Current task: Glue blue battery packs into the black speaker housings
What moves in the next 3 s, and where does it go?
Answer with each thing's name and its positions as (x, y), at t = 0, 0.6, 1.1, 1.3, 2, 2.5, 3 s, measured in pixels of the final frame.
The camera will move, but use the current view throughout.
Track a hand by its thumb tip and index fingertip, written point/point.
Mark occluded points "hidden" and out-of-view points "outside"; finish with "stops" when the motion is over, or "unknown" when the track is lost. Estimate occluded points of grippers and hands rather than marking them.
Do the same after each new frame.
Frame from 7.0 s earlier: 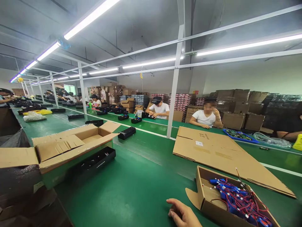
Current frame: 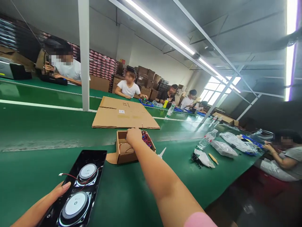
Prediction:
black speaker housing: hidden hidden (83, 192) (81, 194) (81, 194) (79, 197) (75, 198)
blue battery pack with wires: hidden hidden (127, 138) (126, 139) (132, 118) (94, 153) (88, 155)
right hand: (128, 134)/(129, 133) (127, 141)/(130, 137) (126, 140)/(128, 137) (125, 140)/(127, 138) (130, 119)/(129, 115) (99, 155)/(94, 151) (92, 153)/(86, 151)

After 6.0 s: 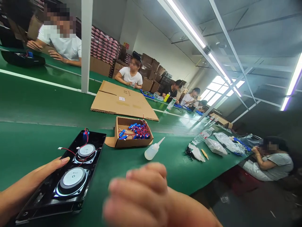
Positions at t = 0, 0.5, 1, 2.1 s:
translucent glue squeeze bottle: (152, 151) (156, 148) (121, 124) (71, 121)
right hand: (123, 197)/(113, 192) (150, 152)/(148, 150) (113, 132)/(128, 112) (64, 130)/(82, 111)

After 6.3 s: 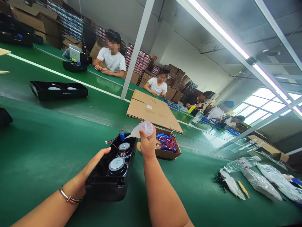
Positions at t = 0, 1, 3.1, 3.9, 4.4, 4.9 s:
black speaker housing: (116, 164) (119, 164) (157, 101) stops
black speaker housing: (59, 91) (59, 91) (59, 91) (124, 131) (161, 154) (163, 186)
blue battery pack with wires: (122, 136) (123, 136) (155, 101) stops
translucent glue squeeze bottle: (143, 130) (184, 164) (179, 165) stops
left hand: (115, 151)/(122, 151) (119, 156)/(124, 157) (109, 142)/(105, 140) unknown
right hand: (141, 130)/(147, 124) (180, 161)/(178, 160) (114, 121)/(118, 112) (163, 159)/(158, 153) (148, 140)/(149, 138) (156, 128)/(154, 124)

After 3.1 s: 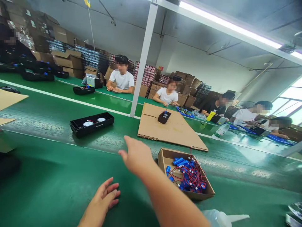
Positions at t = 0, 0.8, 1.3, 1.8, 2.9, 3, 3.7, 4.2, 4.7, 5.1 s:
black speaker housing: (93, 124) (111, 169) (133, 224) outside outside outside outside outside outside outside
blue battery pack with wires: hidden hidden hidden (178, 154) (137, 175) (137, 175) (138, 179) (138, 179) (135, 181) (139, 185)
translucent glue squeeze bottle: (218, 220) (218, 220) (218, 220) (218, 220) (218, 220) (218, 220) (218, 220) (221, 220) (213, 221) (152, 186)
right hand: (121, 154)/(125, 141) (191, 217)/(181, 204) (163, 170)/(164, 166) (172, 159)/(169, 152) (138, 178)/(134, 169) (138, 178)/(134, 169) (158, 194)/(156, 187) (212, 218)/(206, 210) outside/(206, 179) (142, 195)/(154, 160)

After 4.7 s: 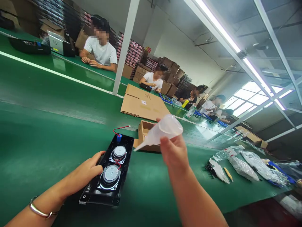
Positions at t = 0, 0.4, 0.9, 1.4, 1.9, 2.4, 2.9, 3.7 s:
translucent glue squeeze bottle: (163, 131) (133, 123) (126, 125) (122, 125) (119, 126) (116, 126) stops
left hand: (102, 167)/(111, 154) (110, 156)/(115, 147) (111, 155)/(114, 147) (111, 154)/(116, 147) (110, 153)/(115, 148) stops
right hand: (162, 136)/(165, 119) (125, 129)/(135, 115) (120, 130)/(127, 117) (119, 129)/(123, 119) (116, 130)/(119, 120) (116, 130)/(118, 120) stops

